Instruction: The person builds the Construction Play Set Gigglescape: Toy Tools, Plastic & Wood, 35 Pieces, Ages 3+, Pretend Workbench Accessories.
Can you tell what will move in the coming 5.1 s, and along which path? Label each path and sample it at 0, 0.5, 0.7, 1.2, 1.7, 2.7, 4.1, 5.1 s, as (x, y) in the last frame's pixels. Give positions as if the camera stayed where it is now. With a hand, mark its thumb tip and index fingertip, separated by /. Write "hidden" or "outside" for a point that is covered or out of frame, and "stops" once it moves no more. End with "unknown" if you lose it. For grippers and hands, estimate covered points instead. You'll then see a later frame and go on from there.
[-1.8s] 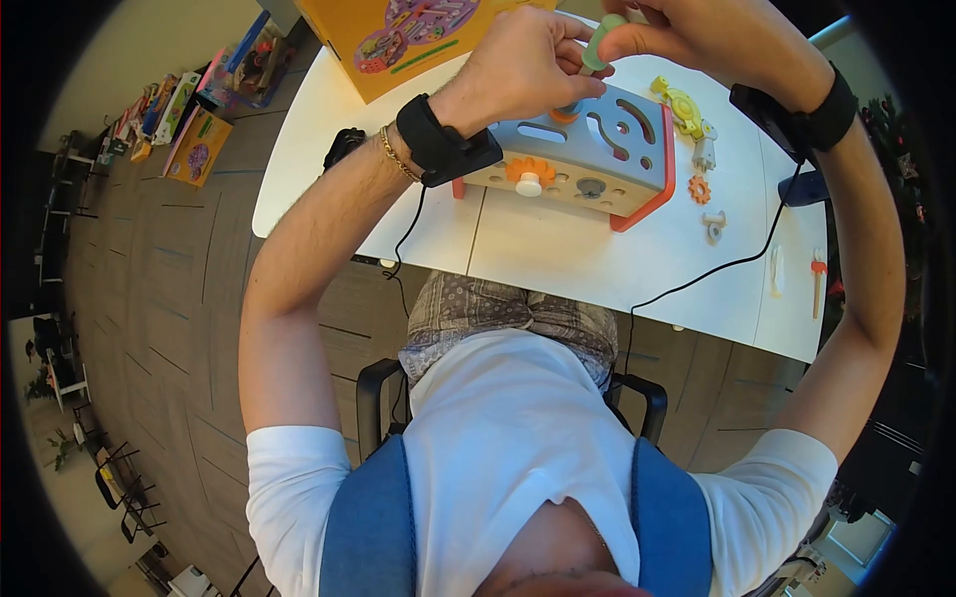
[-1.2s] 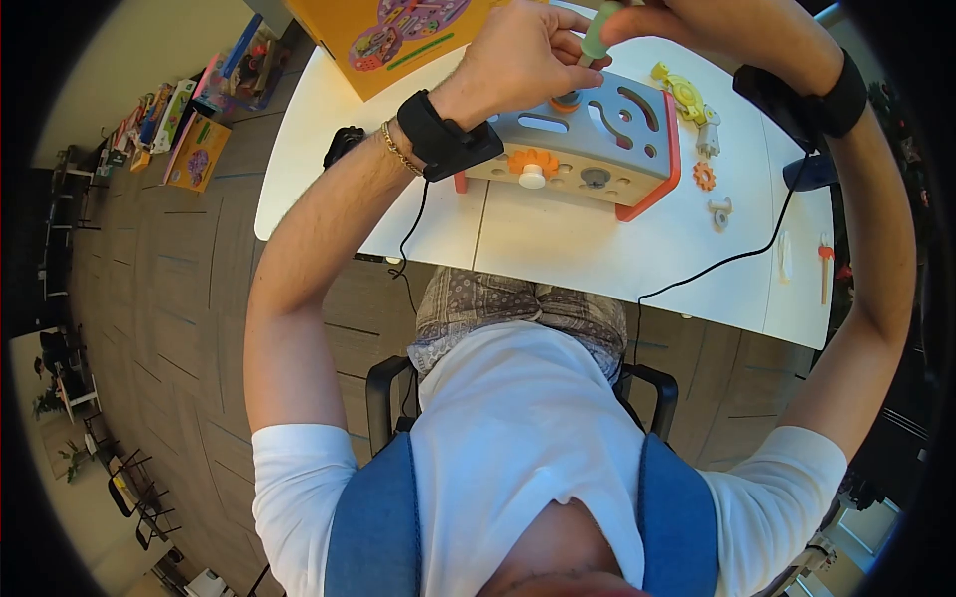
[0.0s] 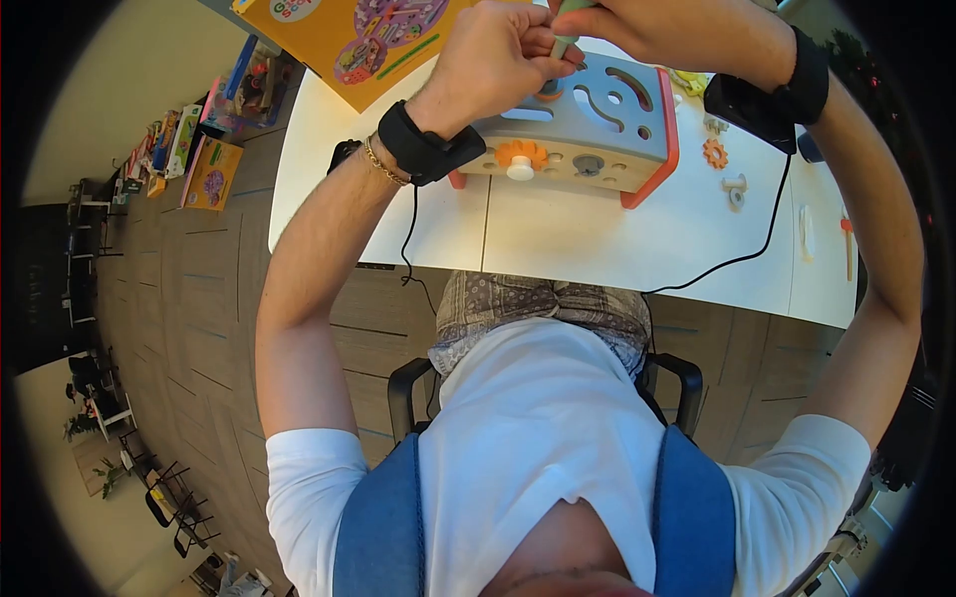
green-handled toy screwdriver: (566, 33) (739, 109) (690, 167) (675, 188) (675, 188) (670, 187) (684, 92) (670, 89)
toy workbench with red ends: (571, 131) (571, 131) (548, 110) (553, 121) stops
white toy screw: hidden (674, 99) (674, 99) (672, 100) (703, 96) (645, 126) stops
left hand: (561, 69)/(575, 48) (469, 58)/(459, 11) (470, 73)/(460, 24) (453, 82)/(449, 38) (617, 114)/(628, 72) (632, 132)/(636, 108) (648, 139)/(642, 114) (647, 137)/(638, 113)
right hand: (567, 33)/(585, 18) (749, 132)/(740, 118) (696, 188)/(701, 175) (676, 105)/(680, 91) (722, 101)/(703, 80) (677, 222)/(692, 209) (742, 64)/(717, 52) (722, 70)/(704, 61)

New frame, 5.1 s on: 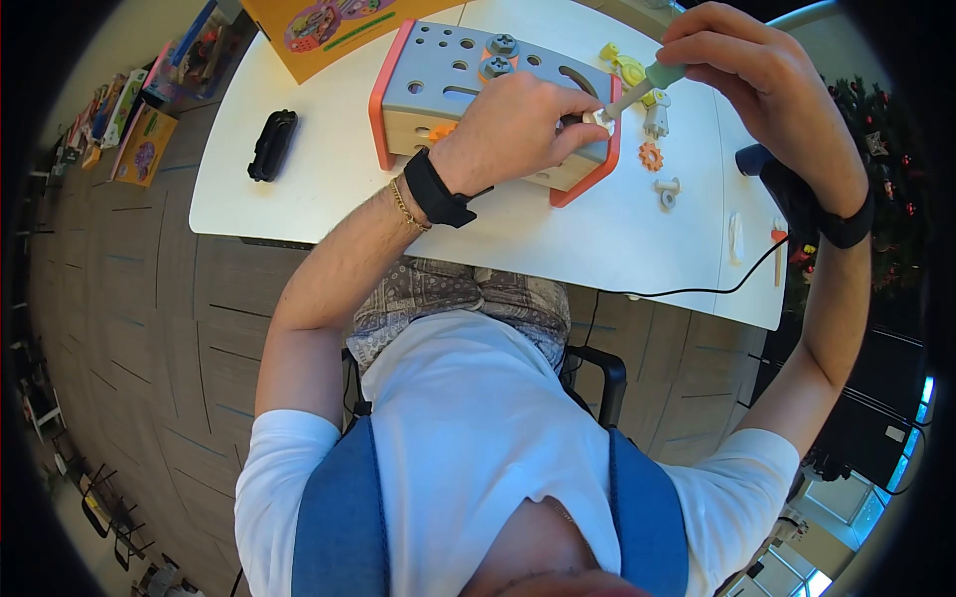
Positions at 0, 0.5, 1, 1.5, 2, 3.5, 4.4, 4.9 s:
green-handled toy screwdriver: (647, 84) (652, 94) (640, 89) (650, 87) (655, 96) (629, 93) (617, 161) (605, 161)
white toy screw: (599, 121) (602, 123) (593, 118) hidden hidden hidden (576, 124) (576, 124)
left hand: (598, 134)/(592, 109) (597, 133)/(595, 108) (610, 132)/(606, 94) (633, 113)/(634, 68) (629, 119)/(630, 79) (599, 126)/(612, 99) (437, 88)/(455, 27) (405, 118)/(418, 19)
right hand: (695, 78)/(679, 67) (688, 83)/(675, 63) (682, 82)/(694, 73) (669, 84)/(680, 60) (670, 64)/(697, 58) (642, 99)/(651, 74) (617, 171)/(627, 161) (650, 95)/(663, 97)

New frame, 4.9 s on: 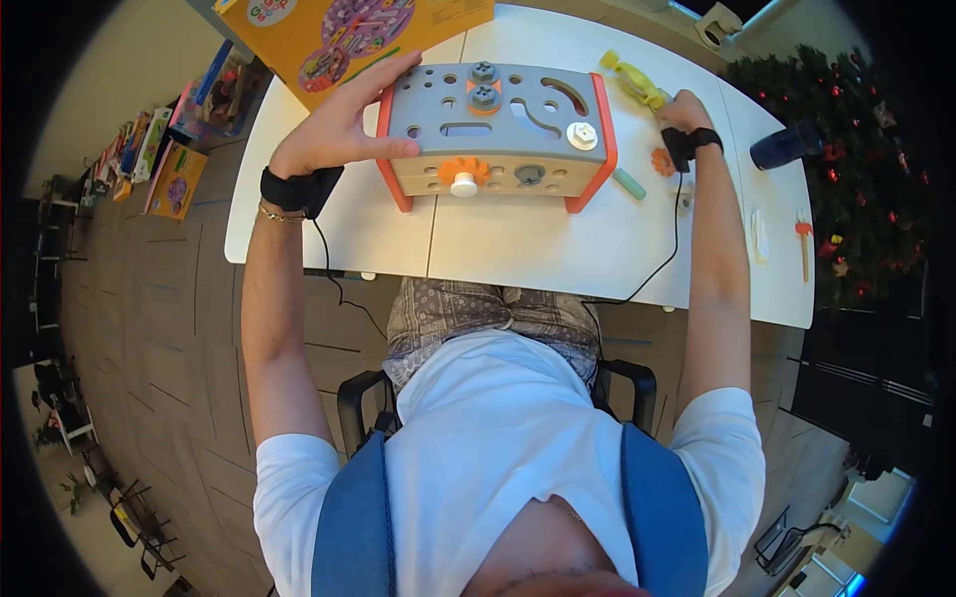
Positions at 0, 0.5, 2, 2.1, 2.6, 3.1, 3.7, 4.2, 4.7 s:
toy workbench with red ends: (496, 131) (481, 123) (423, 118) (433, 109) (435, 99) stops
white toy screw: (581, 136) hidden (362, 64) (361, 61) (355, 61) (355, 61) hidden hidden hidden
yellow and gray toy crane arm: (641, 87) (478, 25) (509, 35) stops
orange toy gear: (662, 161) (662, 161) (662, 161) (662, 161) (654, 154) (662, 187) (570, 237) (485, 216) (462, 193)
white toy bolt: hidden hidden (676, 188) (677, 192) (658, 155) (671, 175) (584, 228) (526, 222) (497, 188)
gray toy nut: (686, 201) hidden hidden hidden hidden hidden hidden (551, 257) hidden
left hand: (414, 148)/(416, 53) (430, 154)/(357, 38) (528, 173)/(448, 82) (537, 175)/(467, 77) (550, 257)/(558, 221) (574, 247)/(581, 227) (563, 262)/(558, 221) (501, 231)/(482, 208) (471, 206)/(461, 190)
right hand: (657, 100)/(671, 100) (446, 27)/(428, 8) (670, 191)/(681, 167) (670, 193)/(680, 173) (655, 152)/(663, 141) (651, 174)/(670, 184) (565, 230)/(578, 226) (522, 224)/(513, 233) (463, 192)/(487, 173)

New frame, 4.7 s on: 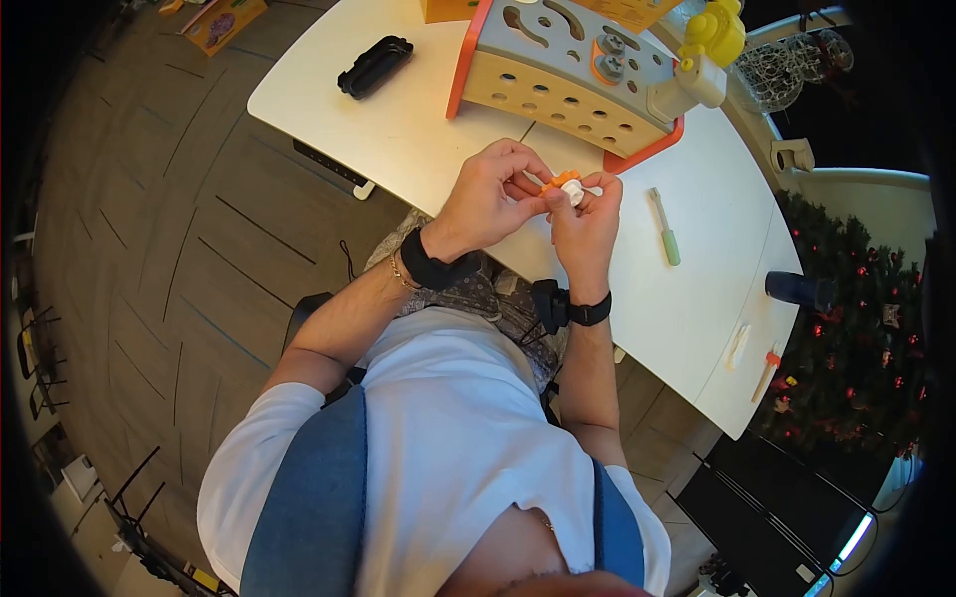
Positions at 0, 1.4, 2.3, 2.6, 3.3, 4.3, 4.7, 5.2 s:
toy workbench with red ends: (565, 78) (581, 71) (645, 65) (666, 122) (701, 197) (699, 214) (701, 218) (702, 230)
yellow and gray toy crane arm: (702, 60) (709, 37) hidden hidden hidden hidden hidden hidden
orange toy gear: (563, 184) (562, 85) (604, 85) (621, 87) (645, 158) (628, 166) (627, 168) (632, 176)
white toy bolt: (574, 191) (561, 91) (592, 30) (618, 87) (633, 150) (617, 157) (617, 158) (622, 167)
gray toy nut: hidden hidden (734, 221) (705, 162) (663, 184) (649, 192) (650, 195) (658, 205)
left hand: (550, 196)/(548, 176) (507, 84)/(578, 96) (585, 88)/(573, 9) (606, 148)/(597, 60) (617, 232)/(616, 132) (604, 243)/(605, 140) (602, 249)/(604, 141) (605, 254)/(611, 149)
right hand: (550, 179)/(575, 174) (580, 185)/(569, 211) (728, 216)/(736, 185) (709, 187)/(706, 172) (671, 198)/(679, 172) (672, 171)/(645, 188) (667, 167)/(631, 217) (672, 178)/(629, 226)

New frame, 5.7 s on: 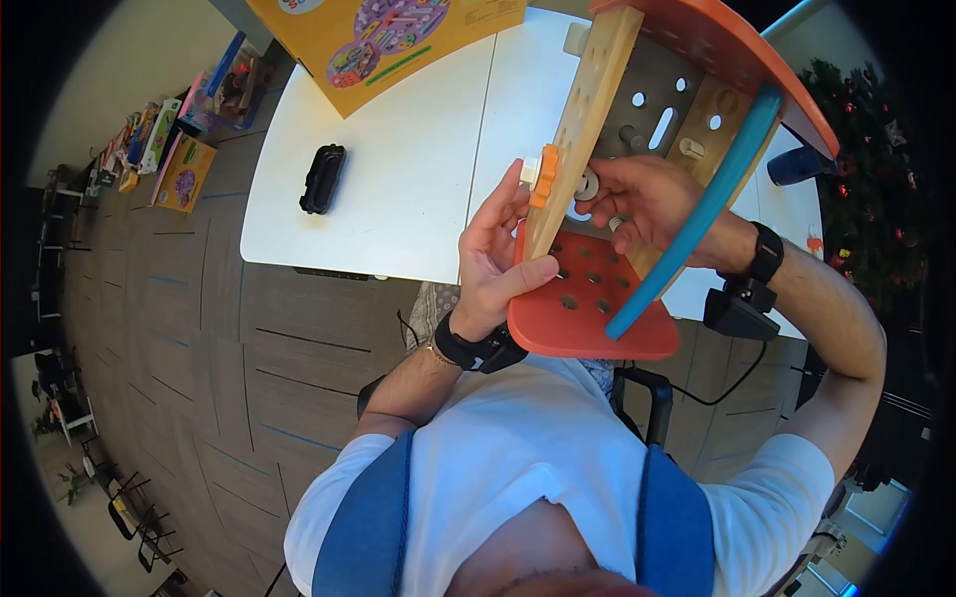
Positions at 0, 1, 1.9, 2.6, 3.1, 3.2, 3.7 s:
toy workbench with red ends: (650, 176) (653, 186) (654, 193) (671, 187) (630, 160) (596, 162) (549, 120)
white toy screw: hidden hidden hidden hidden (501, 58) (497, 58) (523, 28)
yellow and gray toy crane arm: hidden hidden hidden hidden (741, 3) (724, 41) (627, 86)
orange toy gear: (545, 176) (543, 182) (548, 184) (542, 192) (533, 192) (523, 191) (471, 104)
white toy bolt: (532, 172) (531, 177) (536, 179) (528, 185) (535, 205) (525, 201) hidden
left hand: (554, 262)/(518, 158) (548, 269)/(518, 164) (551, 269)/(522, 166) (551, 293)/(514, 165) (502, 217)/(530, 213) (492, 201)/(533, 209) (455, 98)/(501, 80)
right hand: (591, 151)/(582, 194) (578, 182)/(576, 212) (611, 144)/(589, 227) (574, 180)/(576, 235) (739, 181)/(719, 133) (704, 179)/(694, 128) (602, 181)/(606, 153)

